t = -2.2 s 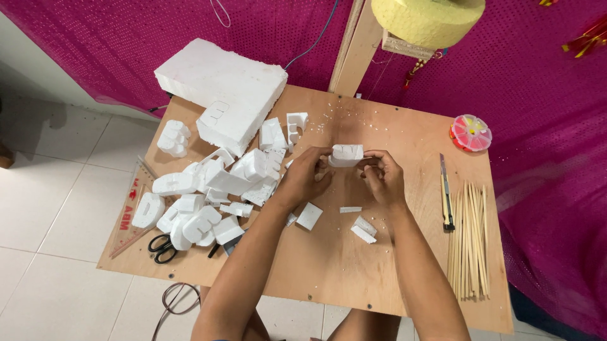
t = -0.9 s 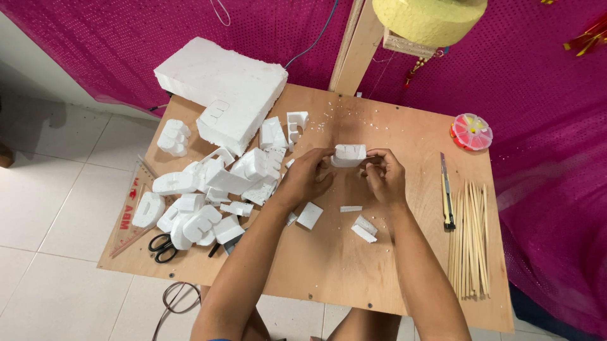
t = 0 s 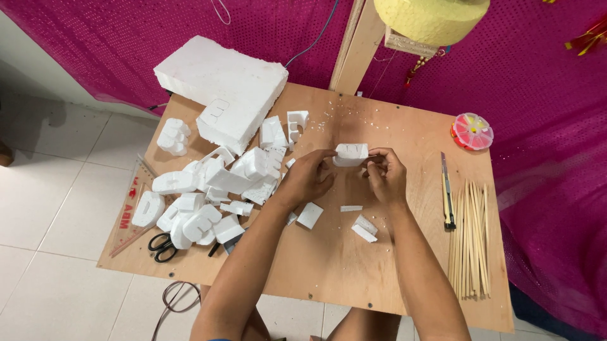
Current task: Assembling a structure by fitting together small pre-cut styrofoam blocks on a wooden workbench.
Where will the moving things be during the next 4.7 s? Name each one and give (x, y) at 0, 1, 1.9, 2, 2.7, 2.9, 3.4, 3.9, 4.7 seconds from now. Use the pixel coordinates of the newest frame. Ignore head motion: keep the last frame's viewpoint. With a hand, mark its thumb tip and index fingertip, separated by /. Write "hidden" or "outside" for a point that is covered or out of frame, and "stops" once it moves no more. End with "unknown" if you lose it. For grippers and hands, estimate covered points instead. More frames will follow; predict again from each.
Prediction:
white foam letter E: (351, 154) (353, 154) (366, 163) (366, 165) (357, 185) stops
left hand: (333, 176)/(336, 154) (333, 178)/(339, 154) (338, 186)/(349, 165) (339, 189)/(351, 167) (353, 187)/(358, 166) (352, 187)/(352, 163) (353, 190)/(353, 168) (354, 192)/(355, 170) (356, 195)/(356, 172)
right hand: (370, 164)/(369, 155) (372, 163)/(371, 155) (386, 157)/(387, 153) (387, 158)/(386, 156) (355, 197)/(362, 191) (356, 201)/(360, 181) (358, 199)/(357, 182) (363, 191)/(360, 177) (362, 192)/(358, 177)

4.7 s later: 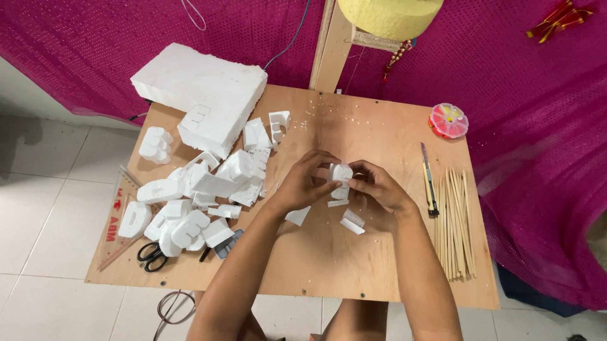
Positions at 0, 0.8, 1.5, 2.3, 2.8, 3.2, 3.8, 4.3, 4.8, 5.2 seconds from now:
right hand: (347, 183)/(343, 169) (344, 194)/(342, 169) (345, 198)/(341, 170) (345, 191)/(340, 165) (347, 190)/(343, 166) (348, 188)/(345, 164) (347, 184)/(344, 159) (349, 180)/(349, 157) (345, 189)/(346, 157) (344, 193)/(343, 156)

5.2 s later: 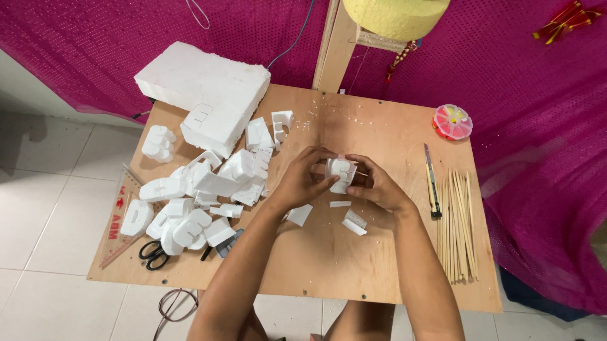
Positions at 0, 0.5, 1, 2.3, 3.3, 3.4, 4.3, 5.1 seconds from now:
white foam letter E: (340, 175) (341, 175) (340, 176) (332, 175) (333, 173) (332, 174) (265, 134) (254, 140)
ridged foam offcut: hidden hidden (355, 175) (352, 196) (358, 182) (358, 181) (353, 183) (275, 186)
left hand: (338, 180)/(337, 157) (338, 180)/(338, 158) (337, 180)/(337, 157) (331, 178)/(326, 157) (330, 182)/(331, 156) (328, 182)/(332, 157) (245, 137)/(261, 114) (233, 144)/(252, 113)
right hand: (346, 194)/(346, 156) (346, 193)/(345, 158) (350, 192)/(348, 158) (346, 190)/(346, 182) (364, 174)/(363, 174) (365, 173)/(363, 173) (364, 184)/(362, 181) (297, 184)/(294, 181)

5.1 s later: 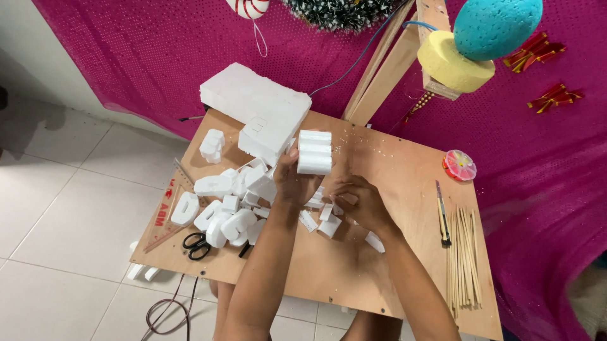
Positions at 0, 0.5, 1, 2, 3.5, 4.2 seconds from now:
white foam letter E: (314, 152) (319, 152) (321, 153) (381, 194) (389, 200) (378, 208)
curved foam offcut: (375, 242) (379, 241) (359, 230) hidden (318, 216) (318, 216)
thin foam strip: (365, 221) (365, 221) (351, 217) hidden (332, 207) (332, 207)
left hand: (296, 152)/(315, 129) (304, 150)/(319, 137) (305, 153)/(319, 134) (384, 197)/(368, 175) (384, 216)/(379, 191) (375, 225)/(384, 192)
right hand: (336, 198)/(334, 194) (372, 255)/(380, 227) (351, 240)/(362, 216) (377, 218)/(398, 196) (392, 210)/(404, 197) (388, 224)/(390, 216)

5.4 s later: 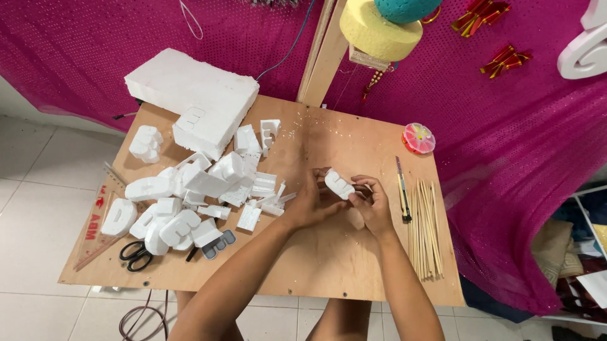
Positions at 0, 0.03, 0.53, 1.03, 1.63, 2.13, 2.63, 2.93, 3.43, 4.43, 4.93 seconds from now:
white foam letter E: (339, 184) (340, 184) (344, 184) (352, 187) (336, 154) (319, 146) stops
left hand: (342, 205)/(326, 180) (341, 200)/(325, 181) (333, 191)/(326, 185) (338, 195)/(342, 203) (346, 233)/(344, 224) (348, 229)/(343, 220) (348, 224)/(346, 216) stops
right hand: (349, 195)/(357, 184) (352, 193)/(360, 184) (359, 185)/(360, 181) (336, 199)/(360, 168) (333, 164)/(341, 143) (321, 155)/(326, 138) (320, 155)/(324, 136) (319, 155)/(323, 136) (318, 156)/(323, 135) (318, 157)/(323, 140) (318, 158)/(323, 141)

